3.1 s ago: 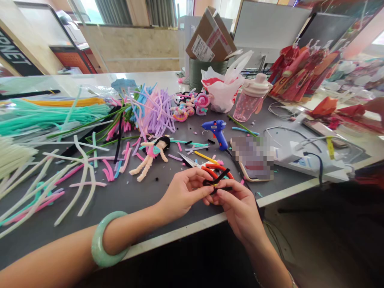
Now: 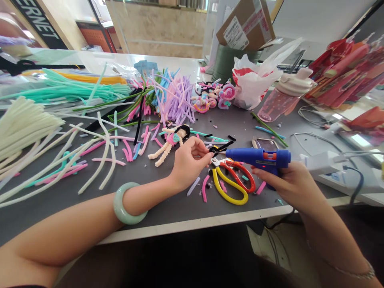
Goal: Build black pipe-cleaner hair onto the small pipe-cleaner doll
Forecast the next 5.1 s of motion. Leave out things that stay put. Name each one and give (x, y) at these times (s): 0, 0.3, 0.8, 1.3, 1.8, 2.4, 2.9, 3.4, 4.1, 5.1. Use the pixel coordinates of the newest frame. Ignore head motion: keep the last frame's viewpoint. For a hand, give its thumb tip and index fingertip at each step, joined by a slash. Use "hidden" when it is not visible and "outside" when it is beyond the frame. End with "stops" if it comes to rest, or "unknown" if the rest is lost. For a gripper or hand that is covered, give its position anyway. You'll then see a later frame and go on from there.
black pipe-cleaner hair piece: (217, 150) (217, 149) (215, 150) (216, 150) (217, 150) (211, 143) (210, 144) (213, 146) (217, 149) (217, 149)
blue hot glue gun: (264, 158) (263, 159) (263, 159) (263, 160) (255, 139) (250, 123) (241, 122) (247, 124) stops
left hand: (214, 154)/(205, 152) (215, 155)/(204, 153) (214, 155)/(204, 154) (214, 155)/(205, 154) (213, 154)/(203, 153) (207, 149)/(204, 143) (206, 149)/(202, 147) (211, 149)/(204, 150) (217, 153)/(208, 155) (220, 156)/(210, 157)
right hand: (251, 171)/(250, 170) (251, 172)/(254, 177) stops

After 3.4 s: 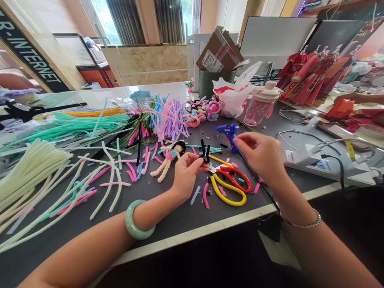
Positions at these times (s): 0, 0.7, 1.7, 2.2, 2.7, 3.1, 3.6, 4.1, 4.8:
left hand: (205, 158)/(199, 160) (210, 161)/(203, 164) (212, 163)/(205, 166) (213, 164)/(206, 167) (213, 164)/(208, 167) (214, 165)/(207, 167) (209, 159)/(206, 160) (210, 166)/(207, 159) (210, 165)/(205, 158)
right hand: (234, 139)/(233, 142) (211, 162)/(213, 167) (212, 162)/(213, 167) (212, 163)/(214, 168) (212, 163)/(214, 169) (212, 163)/(214, 170) (212, 162)/(214, 168) (212, 164)/(214, 168) (213, 166)/(216, 171)

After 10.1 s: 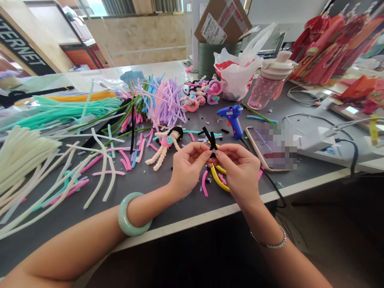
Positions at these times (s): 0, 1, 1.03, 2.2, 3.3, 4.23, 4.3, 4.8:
black pipe-cleaner hair piece: (212, 145) (212, 144) (212, 144) (212, 147) (215, 145) (220, 150) stops

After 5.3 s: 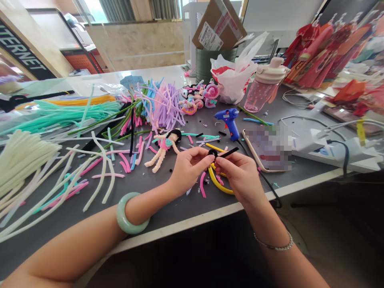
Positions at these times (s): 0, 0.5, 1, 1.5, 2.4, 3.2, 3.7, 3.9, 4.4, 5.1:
black pipe-cleaner hair piece: (215, 154) (215, 155) (214, 158) (215, 161) (214, 161) (215, 157) stops
left hand: (216, 157)/(212, 162) (213, 154)/(209, 161) (211, 155)/(207, 162) (219, 159)/(213, 166) (225, 168)/(215, 171) (223, 164)/(217, 167) (217, 167)/(211, 160) (216, 167)/(215, 163) (213, 169)/(217, 168) (216, 171)/(211, 170)
right hand: (214, 159)/(216, 160) (219, 159)/(218, 160) (251, 151)/(255, 147) (222, 168)/(215, 168) (222, 168)/(218, 171) (224, 165)/(219, 165) (222, 167)/(217, 166) (219, 168)/(217, 164) (221, 167)/(217, 169) (222, 167)/(219, 167)

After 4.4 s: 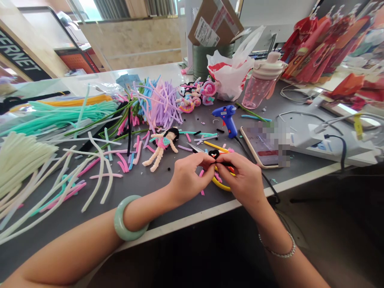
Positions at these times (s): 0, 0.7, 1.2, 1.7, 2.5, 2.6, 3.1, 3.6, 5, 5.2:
black pipe-cleaner hair piece: (214, 155) (216, 156) (218, 156) (219, 153) (224, 160) (225, 160) (225, 161) (226, 155) (209, 154) (208, 157)
left hand: (211, 167)/(215, 165) (214, 169)/(208, 168) (213, 172)/(214, 174) (214, 168)/(216, 167) (217, 170)/(219, 169) (217, 171)/(219, 170) (215, 170)/(214, 178) (214, 165)/(210, 173) (216, 161)/(211, 161) (215, 164)/(212, 165)
right hand: (219, 164)/(215, 166) (220, 165)/(217, 164) (223, 162)/(218, 167) (219, 163)/(219, 162) (221, 166)/(228, 174) (221, 167)/(227, 175) (219, 167)/(222, 174) (219, 159)/(218, 161) (220, 160)/(211, 163) (219, 160)/(211, 164)

